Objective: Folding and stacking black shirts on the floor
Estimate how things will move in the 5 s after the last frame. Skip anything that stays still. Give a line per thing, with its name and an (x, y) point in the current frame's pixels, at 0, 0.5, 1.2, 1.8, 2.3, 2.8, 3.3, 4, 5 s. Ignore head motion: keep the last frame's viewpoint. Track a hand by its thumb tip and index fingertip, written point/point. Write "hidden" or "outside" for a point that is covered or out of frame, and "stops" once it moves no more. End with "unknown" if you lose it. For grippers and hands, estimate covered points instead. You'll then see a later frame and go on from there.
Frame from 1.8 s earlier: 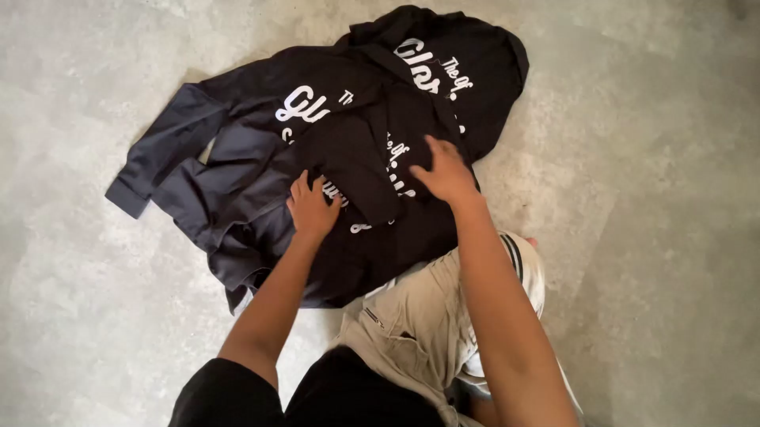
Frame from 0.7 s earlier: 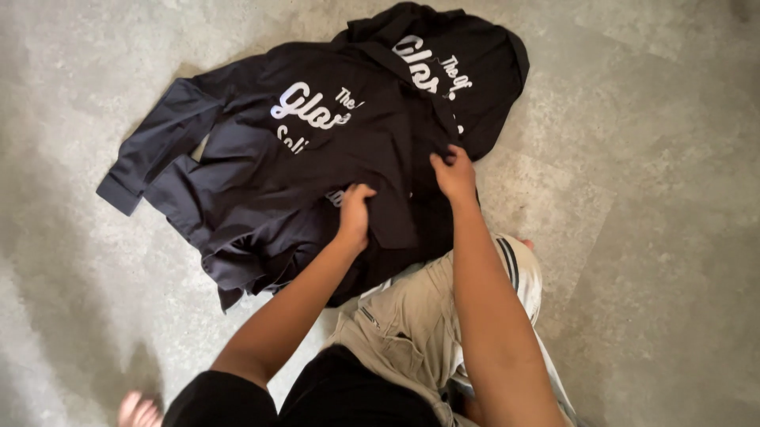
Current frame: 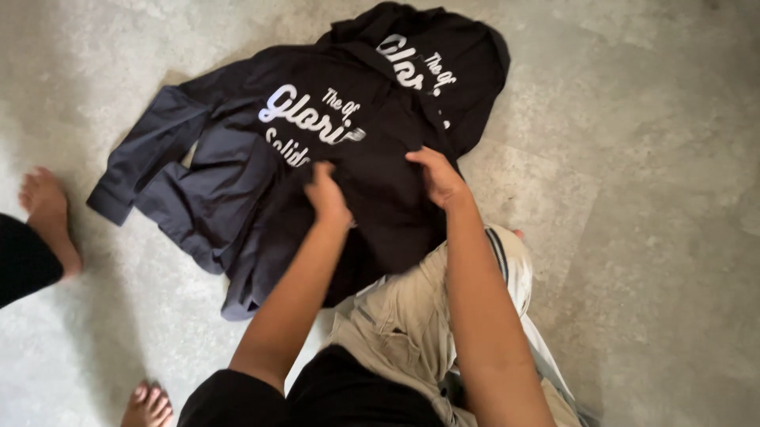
black short-sleeved shirt with white lettering: (368, 213) (358, 210) (348, 215) (343, 209) (352, 212) (347, 223) (345, 217) (369, 182) (368, 192)
left hand: (334, 157)/(330, 158) (310, 165)/(302, 158) (373, 130)/(349, 137) (417, 155)/(381, 155) (429, 243)/(430, 221) (390, 245)/(387, 256) (400, 194)/(396, 201) (382, 220)/(388, 229) (388, 237)/(377, 242)
right hand: (405, 155)/(401, 140) (423, 174)/(451, 152) (392, 176)/(402, 175) (387, 185)/(396, 192) (410, 157)/(431, 128) (406, 185)/(419, 167) (416, 137)/(417, 136) (481, 135)/(470, 121) (442, 139)/(449, 104)

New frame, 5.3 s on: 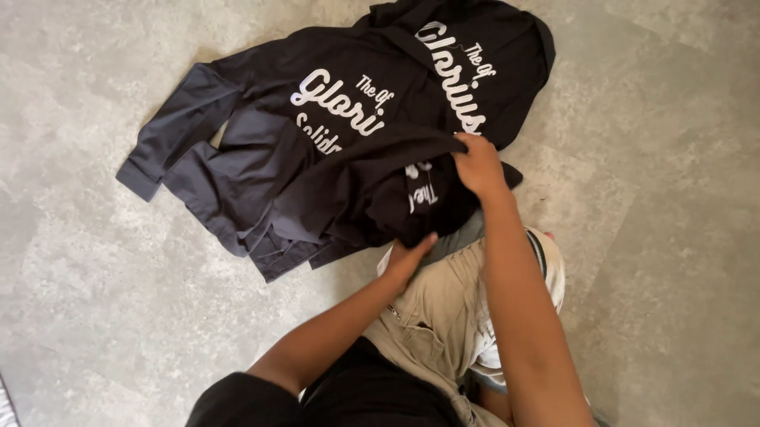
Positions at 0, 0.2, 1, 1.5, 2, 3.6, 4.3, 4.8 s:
black short-sleeved shirt with white lettering: (392, 190) (417, 178) (707, 293) (668, 316) (692, 327) (683, 340) (690, 311) (700, 313)
left hand: (440, 231)/(410, 230) (423, 205)/(406, 186) (693, 259)/(665, 240) (608, 237)/(606, 200) (598, 328)/(638, 299) (633, 330)/(660, 312) (636, 326)/(665, 309) (638, 327)/(667, 310)
right hand: (453, 150)/(443, 140) (472, 145)/(473, 130) (690, 382)/(679, 384) (657, 381)/(660, 406) (692, 392)/(672, 391) outside unknown

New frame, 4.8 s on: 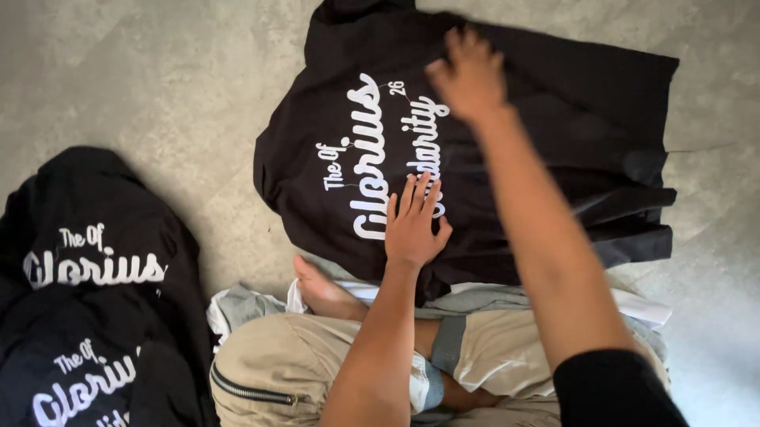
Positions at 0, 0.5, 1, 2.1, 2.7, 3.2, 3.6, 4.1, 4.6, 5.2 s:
black short-sleeved shirt with white lettering: (457, 148) (466, 139) (458, 134) (453, 168) (475, 108) (468, 125) (461, 141) (454, 167) (461, 182) (458, 142)
left hand: (442, 221)/(438, 183) (441, 221)/(435, 182) (440, 222)/(434, 186) (438, 221)/(427, 181) (473, 177)/(437, 109) (411, 199)/(380, 165) (380, 204)/(362, 202) (369, 209)/(347, 205) (391, 242)/(385, 219) (430, 246)/(428, 229)
right hand: (433, 68)/(451, 37) (511, 107)/(517, 73) (437, 143)/(444, 101) (598, 208)/(635, 188) (457, 243)/(467, 190) (444, 228)/(449, 226) (425, 270)/(423, 252) (386, 249)/(397, 227) (432, 258)/(431, 248) (630, 196)/(663, 184)

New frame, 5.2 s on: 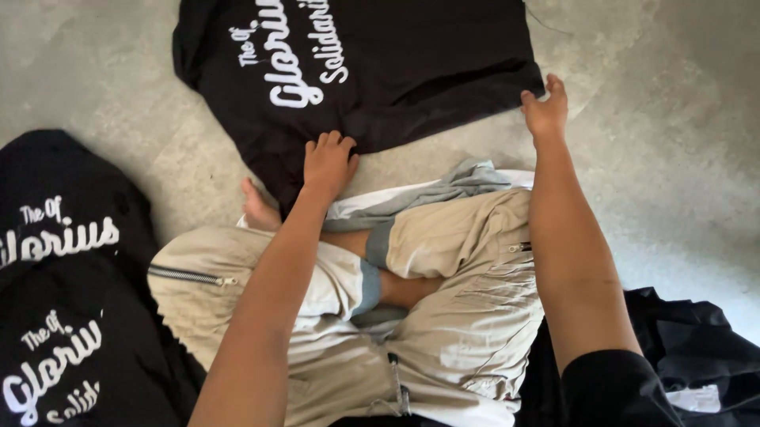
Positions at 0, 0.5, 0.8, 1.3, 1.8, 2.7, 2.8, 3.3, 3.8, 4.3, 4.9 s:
black short-sleeved shirt with white lettering: (362, 65) (362, 65) (362, 66) (363, 63) (357, 66) (366, 72) (366, 75) (376, 77) (342, 64) (327, 59) (342, 73)
left hand: (356, 156)/(353, 143) (366, 154)/(361, 144) (365, 159)/(360, 156) (361, 157)/(361, 153) (350, 152)/(361, 146) (365, 166)/(359, 161) (368, 168)/(362, 162) (245, 130)/(223, 135) (213, 95)/(212, 116) (208, 96)/(212, 102) (268, 129)/(255, 118)
right hand: (523, 92)/(547, 76) (540, 87)/(550, 106) (526, 106)/(542, 95) (473, 128)/(474, 118) (505, 90)/(515, 95) (550, 107)/(549, 113) (555, 115)/(557, 119) (367, 148)/(360, 131) (260, 100)/(238, 86) (224, 70)/(197, 50) (310, 182)/(321, 150)

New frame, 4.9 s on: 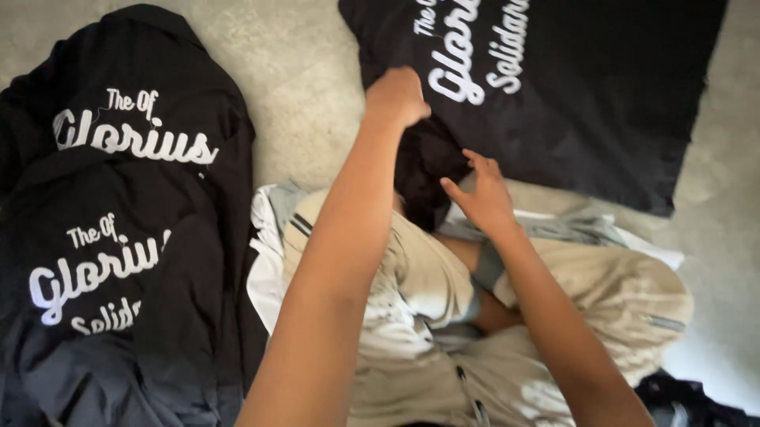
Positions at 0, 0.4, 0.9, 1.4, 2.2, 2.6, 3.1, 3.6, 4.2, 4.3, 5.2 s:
black short-sleeved shirt with white lettering: (540, 85) (536, 105) (537, 114) (539, 116) (552, 135) (546, 118) (542, 87) (551, 83) (558, 105) (560, 108) (544, 120)
left hand: (424, 111)/(410, 93) (458, 194)/(455, 188) (449, 166)/(439, 157) (409, 139)/(379, 135) (424, 181)/(375, 171) (458, 177)/(465, 143) (476, 198)/(481, 167) (486, 199)/(491, 170) (482, 211)/(469, 186) (469, 216)/(446, 191) (493, 204)/(503, 162)
right hand: (446, 182)/(466, 151) (444, 202)/(448, 183) (458, 192)/(465, 171) (474, 170)/(466, 167) (473, 175)/(474, 167) (481, 214)/(468, 197) (633, 194)/(646, 188) (656, 193)/(648, 200) (551, 226)/(555, 188) (504, 255)/(498, 204) (520, 173)/(511, 165)

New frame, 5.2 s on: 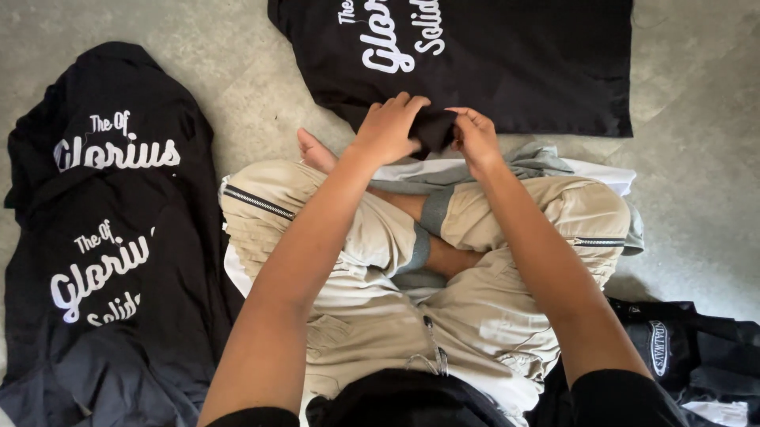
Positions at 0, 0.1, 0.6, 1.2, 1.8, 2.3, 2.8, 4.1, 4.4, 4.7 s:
black short-sleeved shirt with white lettering: (457, 59) (459, 59) (462, 58) (456, 62) (458, 65) (464, 51) (459, 35) (469, 39) stops
left hand: (424, 144)/(425, 104) (420, 116)/(422, 102) (424, 97)/(413, 90) (401, 114)/(406, 101) (382, 76)/(385, 67) (415, 127)/(403, 114) (412, 137)/(398, 116) outside outside (333, 43)/(316, 53)
right hand: (456, 117)/(447, 111) (459, 113)/(450, 107) (436, 121)/(442, 114) (446, 135)/(445, 101) (448, 109)/(451, 109) (531, 106)/(538, 97) (614, 122)/(612, 133) (664, 58)/(655, 70) (656, 56)/(664, 56) (526, 69)/(548, 30)

